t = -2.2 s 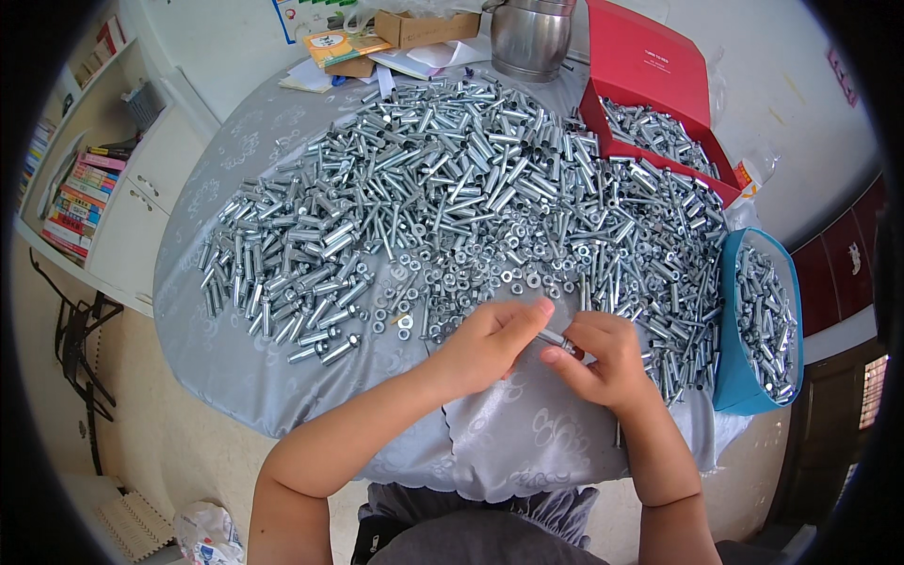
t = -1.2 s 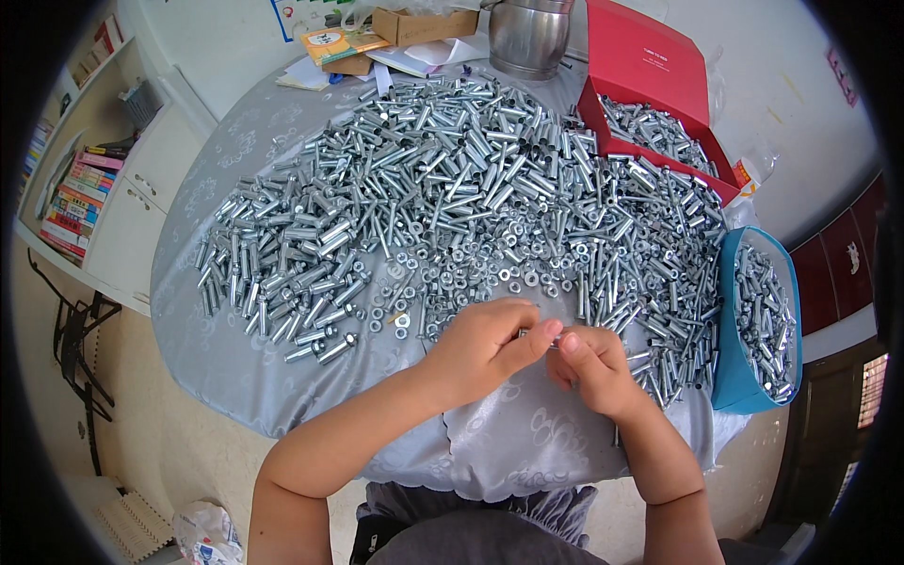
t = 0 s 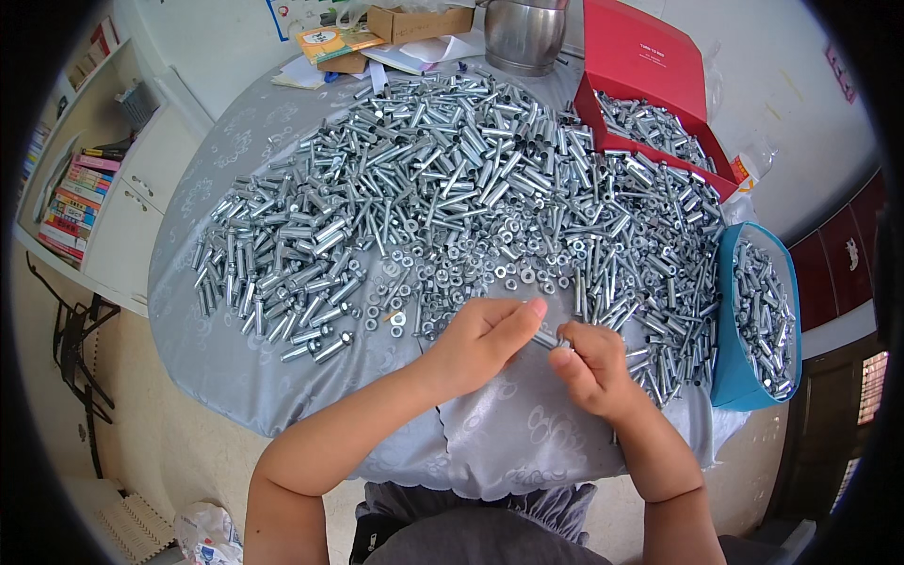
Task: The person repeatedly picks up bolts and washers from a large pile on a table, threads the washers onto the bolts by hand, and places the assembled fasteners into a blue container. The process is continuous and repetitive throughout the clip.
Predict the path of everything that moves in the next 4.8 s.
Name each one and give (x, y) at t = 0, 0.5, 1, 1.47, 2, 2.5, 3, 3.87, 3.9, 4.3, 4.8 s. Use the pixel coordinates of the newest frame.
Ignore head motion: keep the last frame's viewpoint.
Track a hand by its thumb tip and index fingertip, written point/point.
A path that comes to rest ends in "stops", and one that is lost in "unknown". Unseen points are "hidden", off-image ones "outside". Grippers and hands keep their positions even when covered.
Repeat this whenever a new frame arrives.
assembled steel expansion bolt with nut: (544, 338) (541, 330) (270, 172) hidden hidden hidden hidden hidden hidden hidden hidden
steel expansion bolt sleeve: hidden hidden hidden hidden hidden hidden hidden (433, 249) (433, 249) (438, 240) (526, 269)
threaded steel bolt: hidden hidden hidden hidden (581, 296) (580, 297) (573, 303) (569, 310) (569, 310) (567, 297) (566, 290)
left hand: (537, 302)/(508, 351) (527, 293)/(510, 339) (251, 186)/(296, 202) (345, 182)/(364, 205) (435, 237)/(434, 224) (437, 235)/(436, 215) (444, 238)/(442, 221) (453, 247)/(440, 237) (452, 247)/(440, 237) (449, 241)/(441, 228) (506, 277)/(513, 259)
right hand: (547, 356)/(567, 359) (553, 341)/(563, 358) (624, 271)/(613, 303) (570, 296)/(579, 289) (582, 310)/(596, 282) (595, 312)/(585, 290) (583, 314)/(583, 299) (581, 317)/(587, 309) (581, 316)/(587, 308) (575, 308)/(578, 298) (578, 302)/(580, 293)

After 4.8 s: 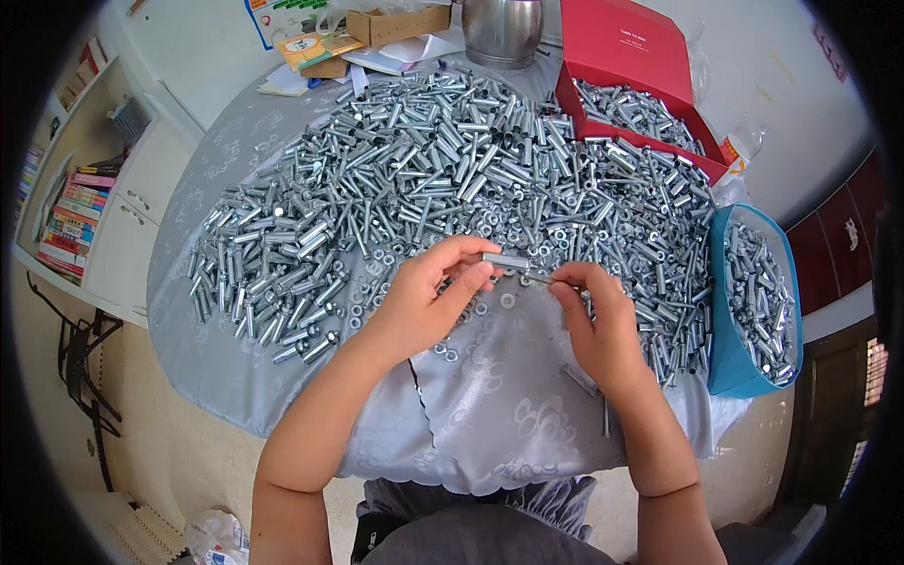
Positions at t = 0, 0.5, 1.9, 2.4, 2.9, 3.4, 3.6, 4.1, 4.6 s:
steel expansion bolt sleeve: (504, 261) (510, 269) (520, 296) (521, 300) (488, 263) stops
threaded steel bolt: (547, 281) (550, 281) (526, 296) (527, 300) (498, 263) (495, 260) stops
left hand: (484, 271)/(491, 253) (493, 280)/(500, 262) (510, 309)/(512, 288) (507, 300)/(486, 312) (473, 252)/(464, 295) stops
right hand: (560, 292)/(562, 283) (562, 292)/(564, 283) (550, 297)/(541, 295) (553, 294)/(544, 304) (552, 280)/(554, 247) (545, 285)/(539, 252) (539, 287)/(532, 256) (539, 296)/(538, 274) (552, 302)/(543, 288)

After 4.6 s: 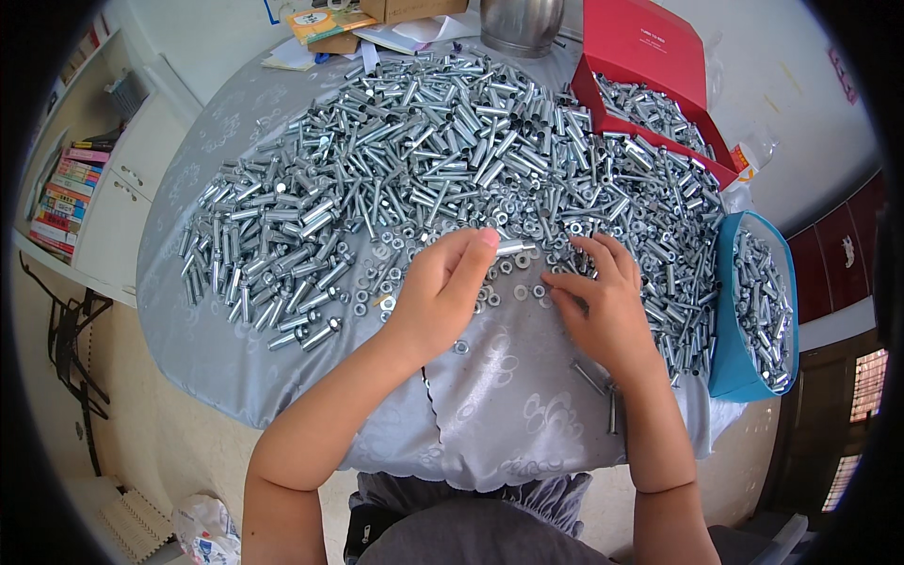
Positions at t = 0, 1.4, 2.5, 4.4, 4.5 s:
steel expansion bolt sleeve: (504, 247) (505, 254) (539, 299) (394, 178) (394, 178)
threaded steel bolt: (513, 246) (515, 253) (547, 299) (400, 170) (399, 169)
flat steel washer: (538, 291) (548, 293) (569, 301) (411, 155) (410, 154)
left hand: (490, 237)/(479, 279) (491, 241)/(480, 286) (523, 280)/(507, 324) (372, 164)/(378, 222) (374, 162)/(378, 221)
right hand: (564, 296)/(556, 281) (560, 302)/(568, 288) (575, 293)/(569, 287) (503, 349)/(493, 307) (503, 350)/(491, 309)

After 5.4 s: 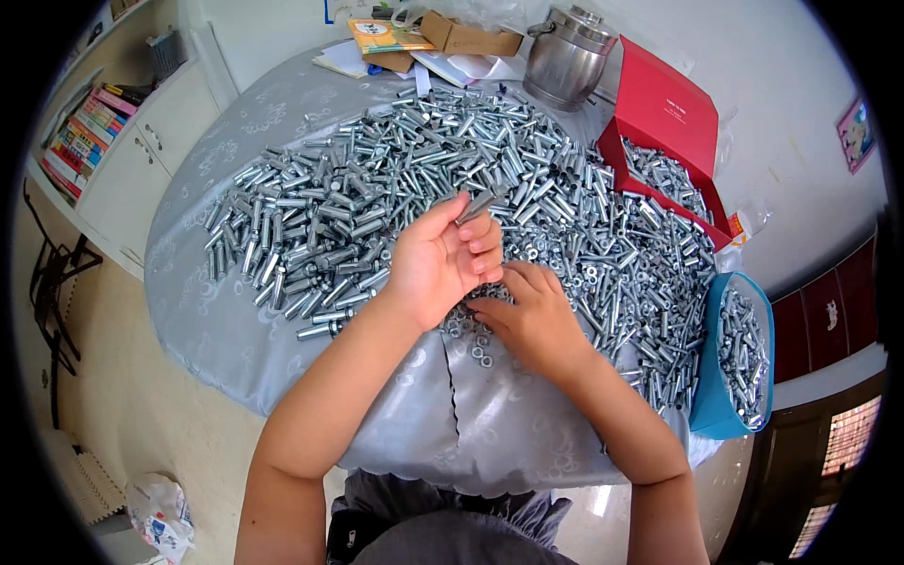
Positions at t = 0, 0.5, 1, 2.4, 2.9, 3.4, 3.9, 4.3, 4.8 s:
steel expansion bolt sleeve: (475, 208) (481, 213) (485, 218) (566, 319) (568, 323) (566, 322) (559, 314) stops
threaded steel bolt: (480, 203) (487, 209) (491, 213) (573, 321) (575, 325) (572, 324) (566, 315) stops
left hand: (461, 193)/(456, 238) (465, 197)/(460, 242) (473, 200)/(463, 245) (559, 291)/(531, 332) (562, 295)/(532, 339) (559, 293)/(530, 337) (547, 284)/(519, 329) stops
right hand: (486, 318)/(478, 304) (504, 308)/(503, 296) (511, 305)/(502, 290) (596, 328)/(592, 319) (597, 331)/(594, 321) (590, 336)/(592, 323) (590, 337)/(597, 318) (595, 347)/(597, 334) (582, 349)/(590, 335)

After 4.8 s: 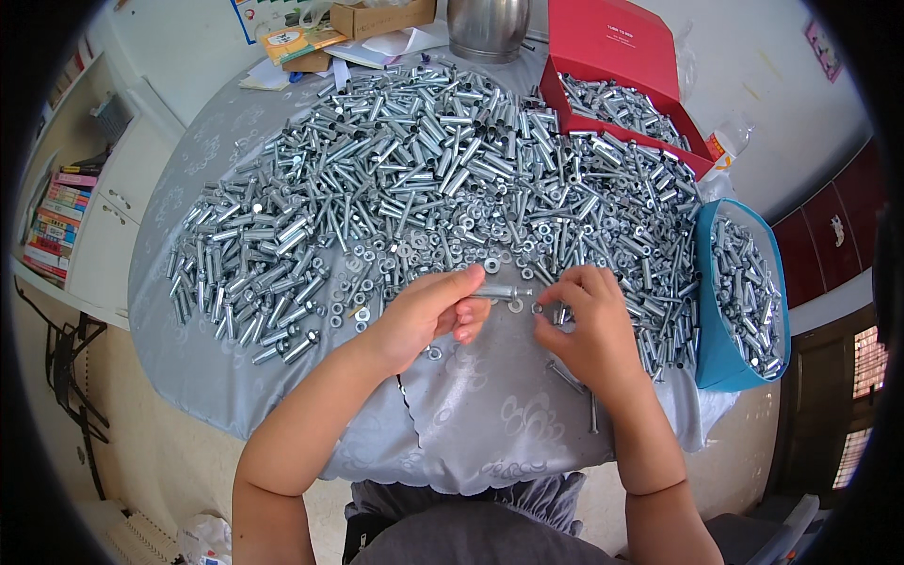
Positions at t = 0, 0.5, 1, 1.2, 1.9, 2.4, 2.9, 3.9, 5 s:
steel expansion bolt sleeve: (496, 291) (502, 299) (506, 304) (507, 305) (513, 319) stops
threaded steel bolt: (504, 291) (511, 301) (513, 305) (514, 305) (518, 320) stops
flat steel washer: (516, 292) (522, 301) (524, 306) (527, 306) (529, 316) (531, 323) (533, 325) hidden (530, 324)
steel hex nut: (538, 308) (548, 307) (539, 308) (540, 307) (535, 324) stops
left hand: (475, 261)/(452, 313) (485, 267)/(465, 320) (489, 272)/(468, 322) (491, 276)/(470, 325) (501, 290)/(474, 337) stops
right hand: (548, 321)/(553, 304) (550, 325)/(560, 296) (541, 325)/(551, 297) (535, 324)/(547, 299) (535, 337)/(529, 324) (521, 338)/(524, 327) (526, 336)/(519, 346) (521, 343)/(529, 321) (515, 340)/(526, 320)

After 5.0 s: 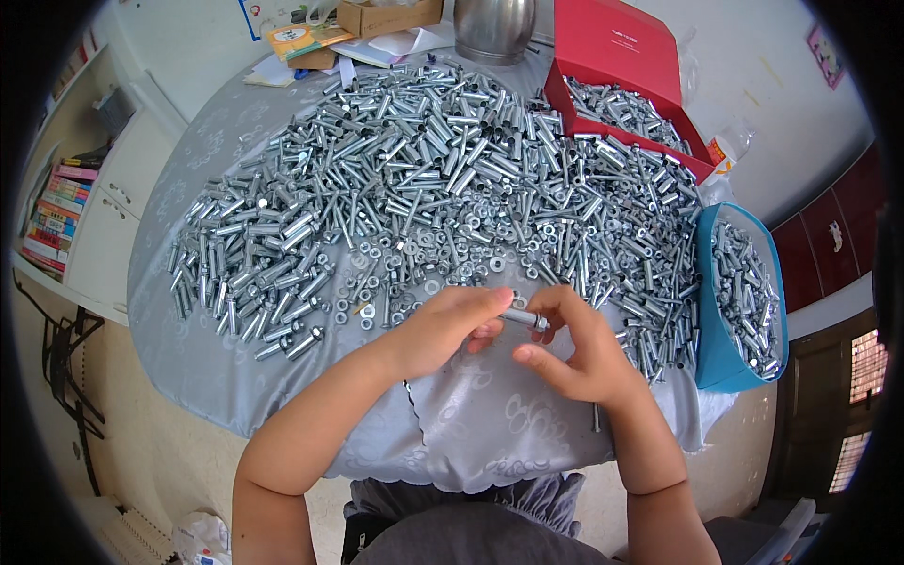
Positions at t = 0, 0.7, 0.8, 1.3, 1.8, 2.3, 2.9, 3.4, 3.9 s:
steel expansion bolt sleeve: (518, 316) (525, 321) (527, 324) (523, 317) (522, 317) (508, 298) hidden hidden hidden
threaded steel bolt: (524, 318) (529, 322) (531, 325) (527, 319) (526, 317) (512, 296) hidden hidden hidden
steel hex nut: (542, 325) hidden hidden hidden hidden (528, 294) hidden hidden hidden
left hand: (507, 288)/(480, 335) (513, 302)/(496, 342) (518, 305)/(497, 344) (510, 292)/(487, 340) (519, 327)/(500, 325) (505, 308)/(487, 297) (224, 201)/(255, 196) (391, 200)/(383, 193) (417, 232)/(427, 215)
right hand: (521, 338)/(532, 318) (542, 306)/(556, 365) (545, 304)/(560, 366) (536, 328)/(543, 332) (553, 292)/(563, 334) (562, 280)/(563, 328) (609, 254)/(601, 292) (606, 256)/(602, 288) (583, 264)/(572, 292)

